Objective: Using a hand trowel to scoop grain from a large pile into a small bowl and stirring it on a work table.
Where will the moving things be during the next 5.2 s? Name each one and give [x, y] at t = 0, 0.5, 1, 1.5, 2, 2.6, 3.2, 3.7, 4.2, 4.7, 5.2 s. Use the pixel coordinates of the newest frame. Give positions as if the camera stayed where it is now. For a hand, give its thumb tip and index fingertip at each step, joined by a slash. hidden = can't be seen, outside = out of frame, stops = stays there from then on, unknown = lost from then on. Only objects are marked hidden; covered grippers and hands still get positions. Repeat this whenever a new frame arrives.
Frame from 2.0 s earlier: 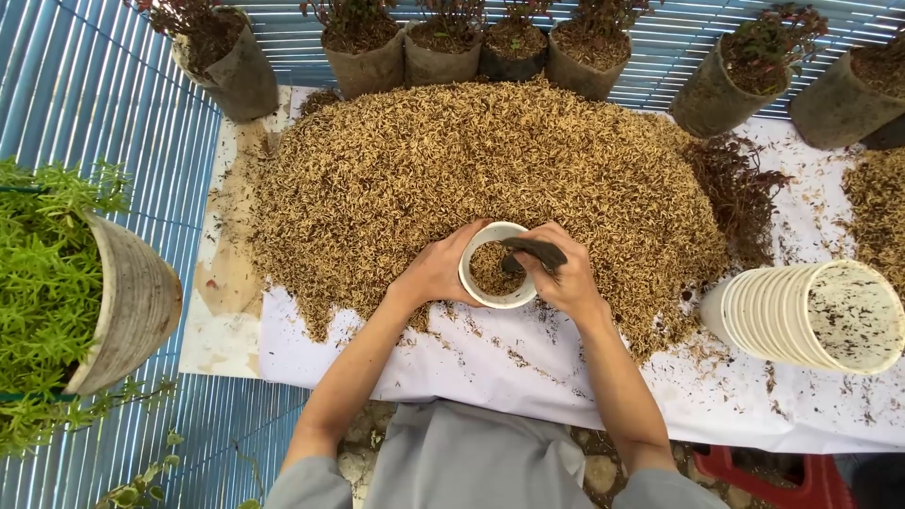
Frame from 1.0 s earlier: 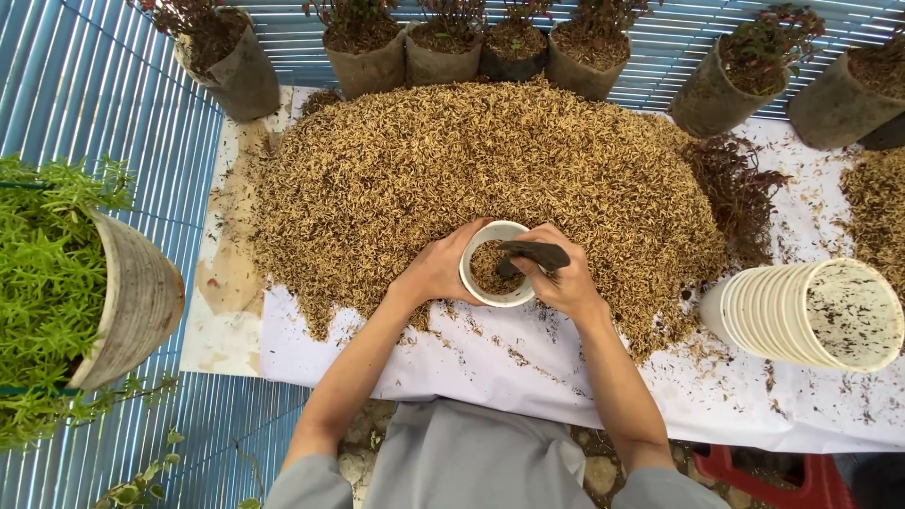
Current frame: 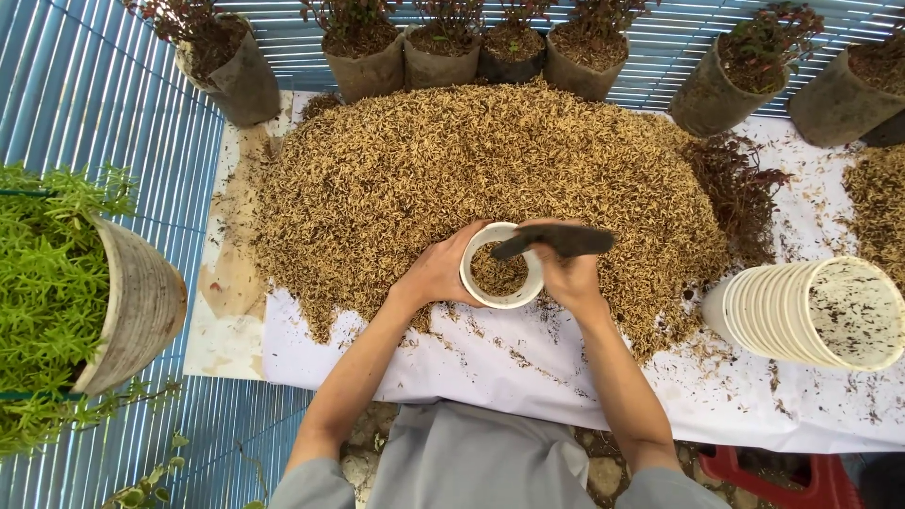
dark metal hand trowel: [554, 240] [576, 162] [575, 186] [550, 190] [552, 186] [564, 228] [563, 216] [519, 251] [517, 251] [523, 246] [535, 251]
right hand: [536, 237]/[527, 230] [578, 187]/[596, 188] [592, 205]/[605, 198] [563, 207]/[573, 208] [567, 202]/[572, 197] [588, 238]/[586, 223] [586, 243]/[580, 223] [498, 264]/[489, 259] [494, 263]/[488, 248] [497, 252]/[493, 242] [511, 261]/[507, 245]

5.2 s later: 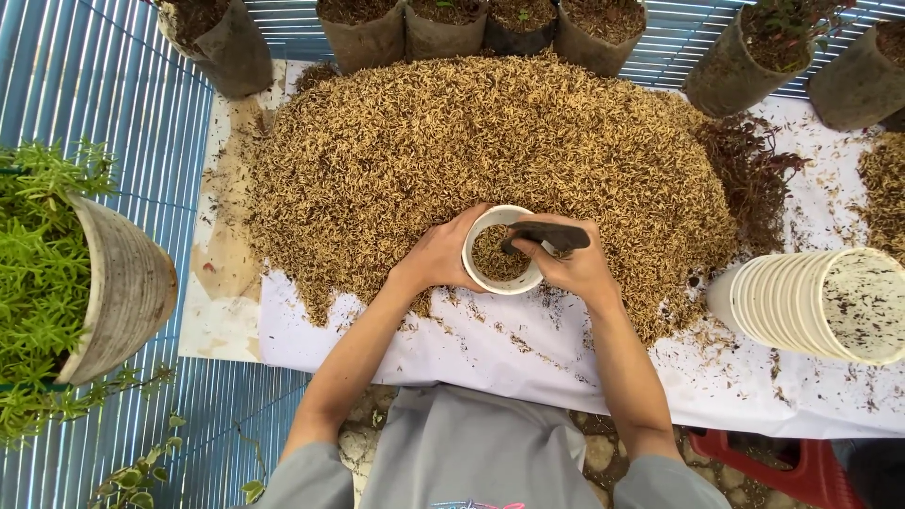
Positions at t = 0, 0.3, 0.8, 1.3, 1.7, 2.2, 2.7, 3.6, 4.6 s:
dark metal hand trowel: [542, 236] [530, 247] [519, 249] [526, 229] [548, 234] [545, 250] [529, 258] [523, 237] [529, 243]
right hand: [515, 245]/[512, 230] [511, 255]/[502, 241] [498, 254]/[490, 241] [504, 238]/[506, 226] [518, 237]/[520, 222] [517, 255]/[514, 246] [500, 265]/[497, 254] [506, 238]/[505, 223] [515, 254]/[510, 246]

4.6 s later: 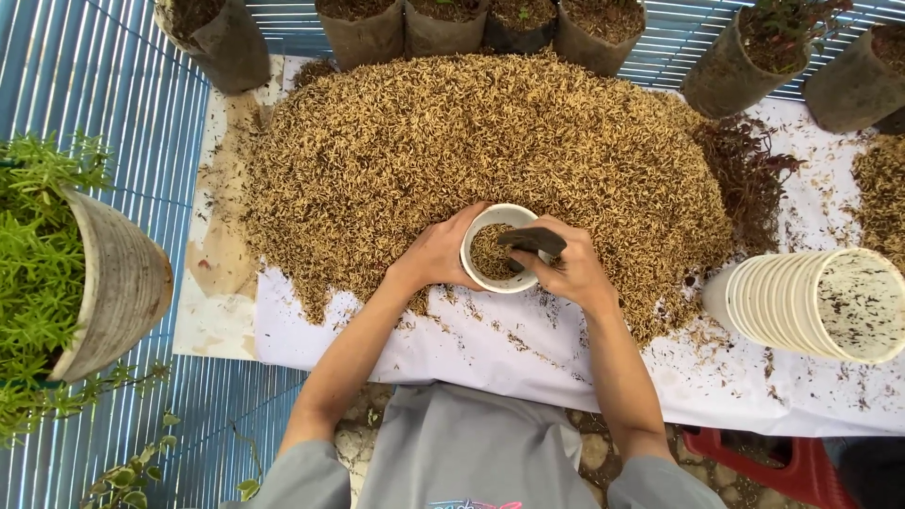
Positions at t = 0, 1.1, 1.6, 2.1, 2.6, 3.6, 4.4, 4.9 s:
dark metal hand trowel: [527, 242] [525, 252] [526, 241] [516, 241] [530, 236] [517, 254] [527, 243] [544, 234]
right hand: [514, 252]/[509, 244] [503, 250]/[501, 242] [507, 241]/[503, 234] [499, 242]/[494, 233] [512, 240]/[508, 230] [492, 254]/[489, 244] [507, 240]/[503, 234] [524, 233]/[520, 221]

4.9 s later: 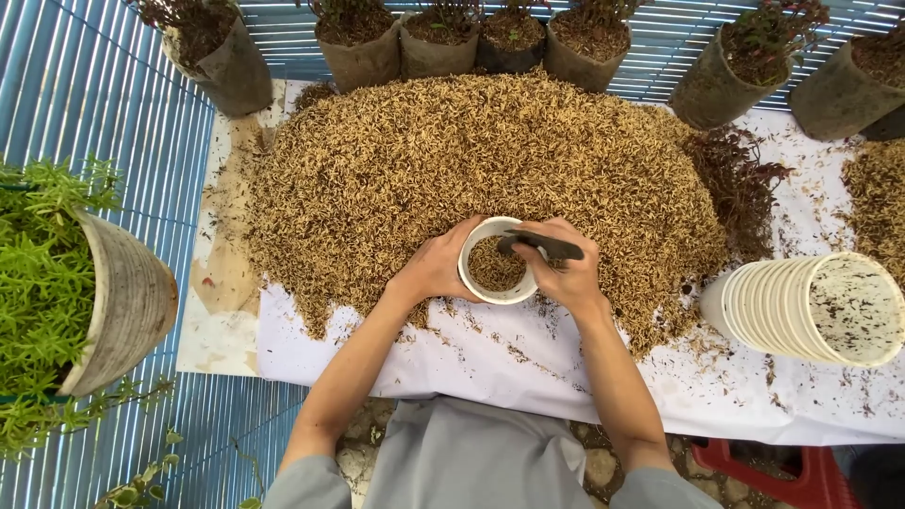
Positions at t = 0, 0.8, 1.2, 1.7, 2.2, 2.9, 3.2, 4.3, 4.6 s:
dark metal hand trowel: [540, 245] [568, 141] [569, 181] [546, 180] [547, 173] [552, 235] [557, 226] [516, 242] [516, 238]
right hand: [520, 244]/[517, 233] [575, 175]/[582, 156] [584, 207]/[587, 172] [548, 208]/[558, 172] [553, 205]/[559, 156] [585, 251]/[561, 224] [585, 238]/[573, 223] [501, 255]/[496, 246] [501, 248]/[494, 239]

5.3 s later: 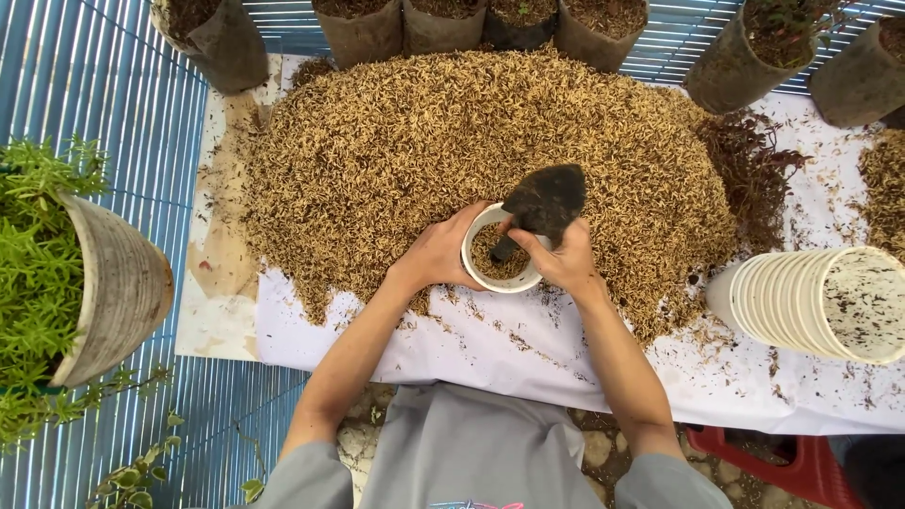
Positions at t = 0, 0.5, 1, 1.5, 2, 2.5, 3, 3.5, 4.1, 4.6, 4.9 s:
dark metal hand trowel: [537, 211] [544, 235] [541, 226] [519, 240] [511, 243] [513, 243] [518, 237] [529, 243] [516, 256] [526, 258] [542, 242]
right hand: [504, 228]/[506, 215] [520, 240]/[516, 233] [514, 226]/[510, 219] [492, 241]/[487, 238] [491, 246]/[488, 231] [493, 239]/[496, 234] [503, 236]/[500, 223] [508, 244]/[503, 232] [501, 256]/[503, 255] [511, 259]/[506, 253] [524, 247]/[518, 232]

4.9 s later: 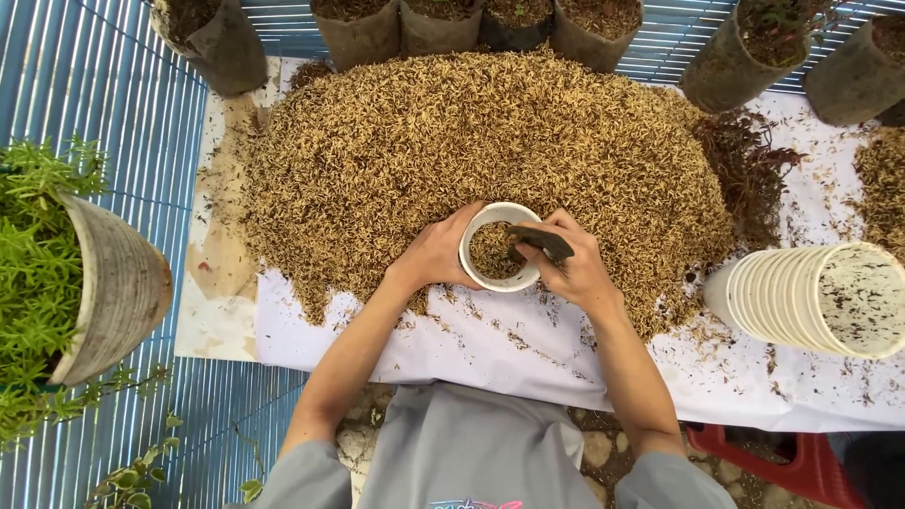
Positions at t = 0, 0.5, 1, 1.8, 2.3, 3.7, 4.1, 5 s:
dark metal hand trowel: [539, 242] [541, 238] [538, 237] [515, 236] [496, 253] [540, 245] [538, 231] [532, 235]
right hand: [521, 247]/[514, 232] [525, 238]/[520, 225] [521, 231]/[517, 223] [500, 231]/[495, 220] [484, 252]/[480, 244] [527, 248]/[525, 246] [525, 233]/[523, 228] [511, 236]/[508, 233]

